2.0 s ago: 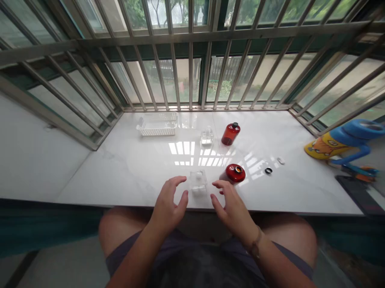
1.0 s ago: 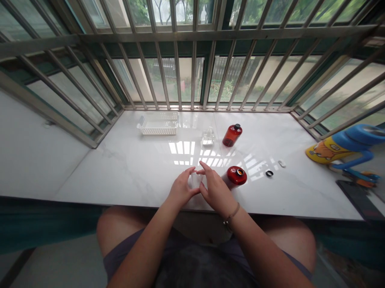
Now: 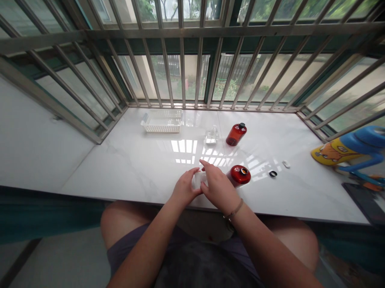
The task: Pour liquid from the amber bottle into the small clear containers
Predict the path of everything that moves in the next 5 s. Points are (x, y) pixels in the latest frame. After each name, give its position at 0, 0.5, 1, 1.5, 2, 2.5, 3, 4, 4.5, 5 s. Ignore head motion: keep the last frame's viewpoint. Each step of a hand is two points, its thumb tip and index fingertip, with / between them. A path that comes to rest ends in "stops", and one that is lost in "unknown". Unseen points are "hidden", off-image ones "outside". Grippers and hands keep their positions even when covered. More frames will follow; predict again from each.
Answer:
white pump top with tube: (203, 175) (203, 176) (202, 177) (206, 174) (211, 172) (212, 171) (213, 172) (213, 176) stops
right hand: (204, 182)/(200, 161) (200, 181)/(203, 158) (204, 182)/(202, 159) (205, 177)/(202, 160) (211, 174)/(209, 162) (213, 174)/(210, 167) (212, 174)/(210, 167) (213, 178)/(211, 174) stops

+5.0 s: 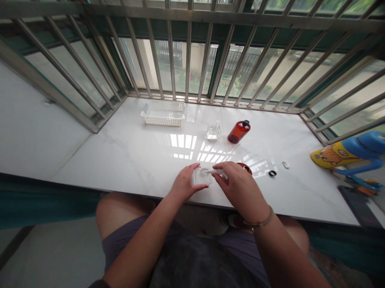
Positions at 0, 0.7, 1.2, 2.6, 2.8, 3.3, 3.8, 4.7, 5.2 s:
white pump top with tube: (217, 172) (217, 174) (221, 177) (311, 170) (302, 168) (297, 170) (298, 167) (302, 167) (302, 167)
right hand: (216, 175)/(215, 171) (216, 176)/(214, 173) (218, 179)/(216, 175) (309, 170)/(311, 169) (299, 169)/(300, 167) (296, 171)/(294, 170) (298, 164)/(297, 164) (275, 176)/(276, 165) (229, 183)/(240, 166)

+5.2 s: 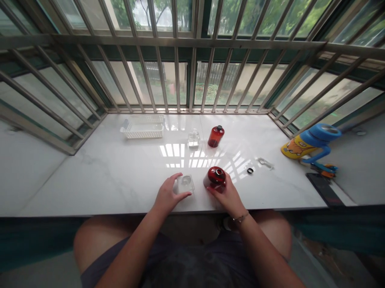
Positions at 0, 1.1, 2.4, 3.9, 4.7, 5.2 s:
clear square bottle: (185, 185) (209, 212) (229, 193) (211, 188) stops
uncapped amber bottle: (215, 178) (215, 178) (193, 191) (186, 200) stops
left hand: (188, 192)/(182, 175) (212, 235)/(208, 194) (198, 208)/(194, 178) (192, 217)/(186, 185) stops
right hand: (209, 187)/(218, 170) (200, 229)/(208, 199) (221, 201)/(233, 184) (216, 196)/(216, 179) (219, 195)/(216, 179) (220, 195)/(216, 180)

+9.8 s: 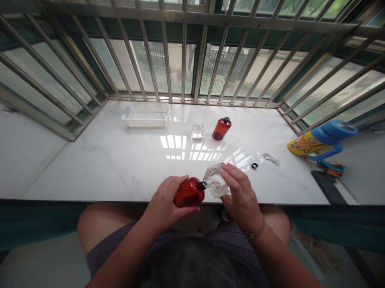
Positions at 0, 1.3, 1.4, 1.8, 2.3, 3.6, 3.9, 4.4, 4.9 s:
right hand: (228, 187)/(220, 172) (225, 187)/(218, 173) (225, 187)/(217, 173) (225, 188)/(217, 175) (225, 188)/(216, 174) (223, 186)/(213, 174) stops

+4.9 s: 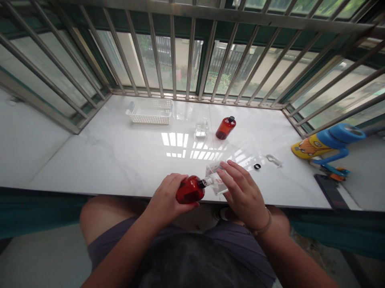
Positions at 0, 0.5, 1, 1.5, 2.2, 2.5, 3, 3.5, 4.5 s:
left hand: (195, 205)/(191, 180) (196, 205)/(191, 179) (196, 204)/(192, 179) (197, 204)/(193, 179) (198, 202)/(194, 178) (200, 201)/(194, 177) stops

